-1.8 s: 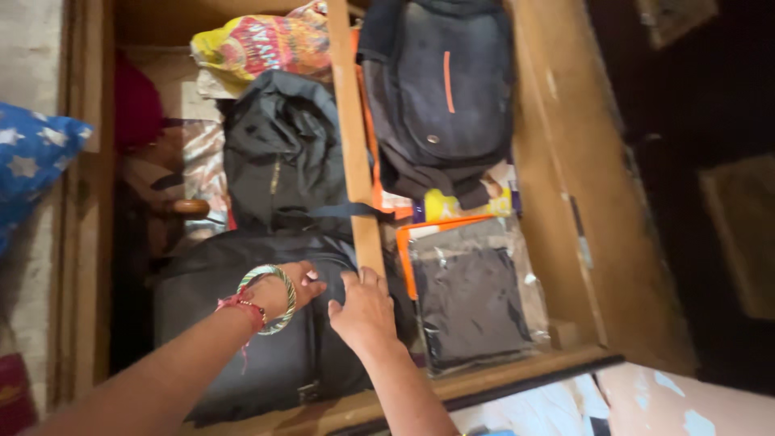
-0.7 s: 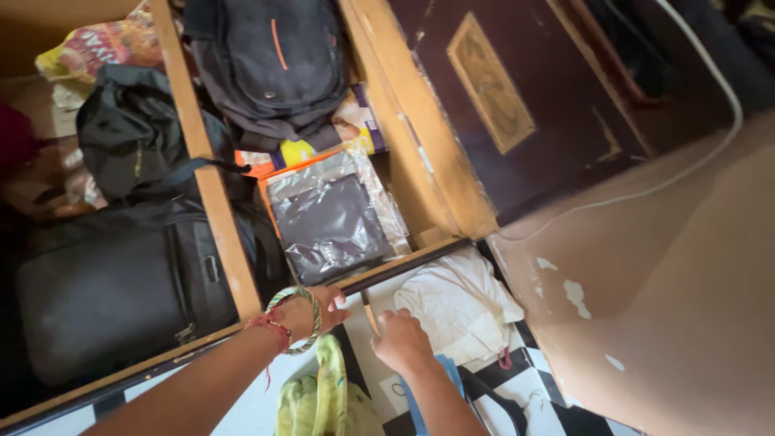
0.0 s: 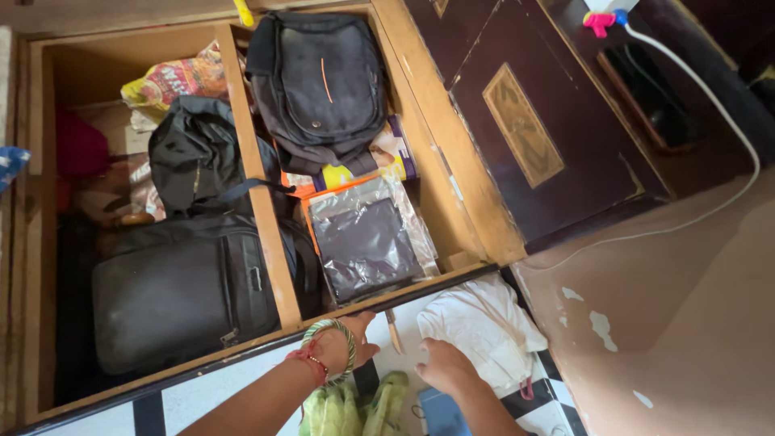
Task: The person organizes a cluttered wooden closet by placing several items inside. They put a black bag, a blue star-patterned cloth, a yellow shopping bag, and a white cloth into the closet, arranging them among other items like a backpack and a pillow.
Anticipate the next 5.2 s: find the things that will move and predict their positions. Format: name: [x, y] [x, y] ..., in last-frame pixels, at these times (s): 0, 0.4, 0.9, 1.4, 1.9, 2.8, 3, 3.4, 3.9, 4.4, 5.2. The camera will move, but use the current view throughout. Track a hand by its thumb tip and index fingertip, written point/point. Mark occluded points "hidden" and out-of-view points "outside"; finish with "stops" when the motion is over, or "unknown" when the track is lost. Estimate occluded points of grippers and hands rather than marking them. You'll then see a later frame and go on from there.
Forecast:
white cloth bag with red handles: [482, 329] [482, 329] [482, 329] [482, 329] [502, 342] [629, 364] [632, 412] [643, 407] [674, 403] [562, 296] [608, 306]
left hand: [374, 351]/[369, 317] [430, 382]/[423, 353] [506, 411]/[498, 393] [519, 414]/[509, 399] [513, 417]/[507, 383] [611, 423]/[600, 338] [618, 419]/[606, 341] [661, 433]/[628, 341] [730, 347]/[734, 329] [573, 238]/[562, 223] outside/[706, 243]
right hand: [419, 368]/[424, 347] [474, 410]/[477, 394] [539, 429]/[538, 419] [550, 404]/[547, 399] [534, 392]/[534, 392] [752, 377]/[735, 359] [749, 351]/[744, 346] outside outside outside outside

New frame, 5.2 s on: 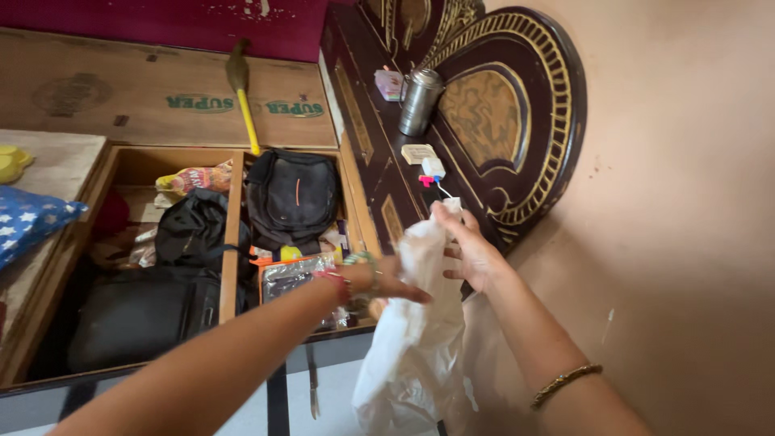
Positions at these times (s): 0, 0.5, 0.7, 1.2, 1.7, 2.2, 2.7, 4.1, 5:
white cloth bag with red handles: [412, 327] [430, 310] [419, 290] [352, 291] [247, 314] [242, 287] [196, 264] [111, 195] [269, 198]
left hand: [429, 304]/[406, 270] [338, 307]/[341, 272] [328, 304]/[339, 254] [294, 298]/[304, 282] [246, 261]/[259, 257] [165, 221]/[177, 177] [136, 221]/[141, 218] [116, 117]/[103, 114] [207, 162]/[223, 167]
right hand: [439, 215]/[449, 213] [471, 239]/[449, 219] [486, 199]/[464, 177] [449, 176]/[470, 141] [253, 320]/[286, 253] [253, 246]/[257, 240] [170, 226]/[174, 216] [169, 159]/[174, 153] [312, 188]/[313, 178]

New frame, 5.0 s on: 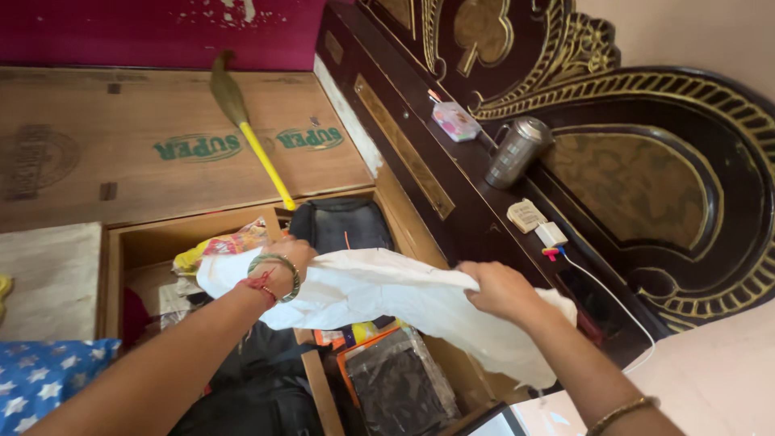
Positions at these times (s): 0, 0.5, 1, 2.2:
white cloth bag with red handles: [387, 297] [400, 266] [373, 257] [327, 248]
left hand: [299, 264]/[314, 262] [355, 235]/[362, 224] [339, 253]/[333, 265] [297, 252]/[260, 248]
right hand: [466, 295]/[456, 277] [481, 311]/[473, 301] [387, 277]/[394, 258] [318, 267]/[331, 246]

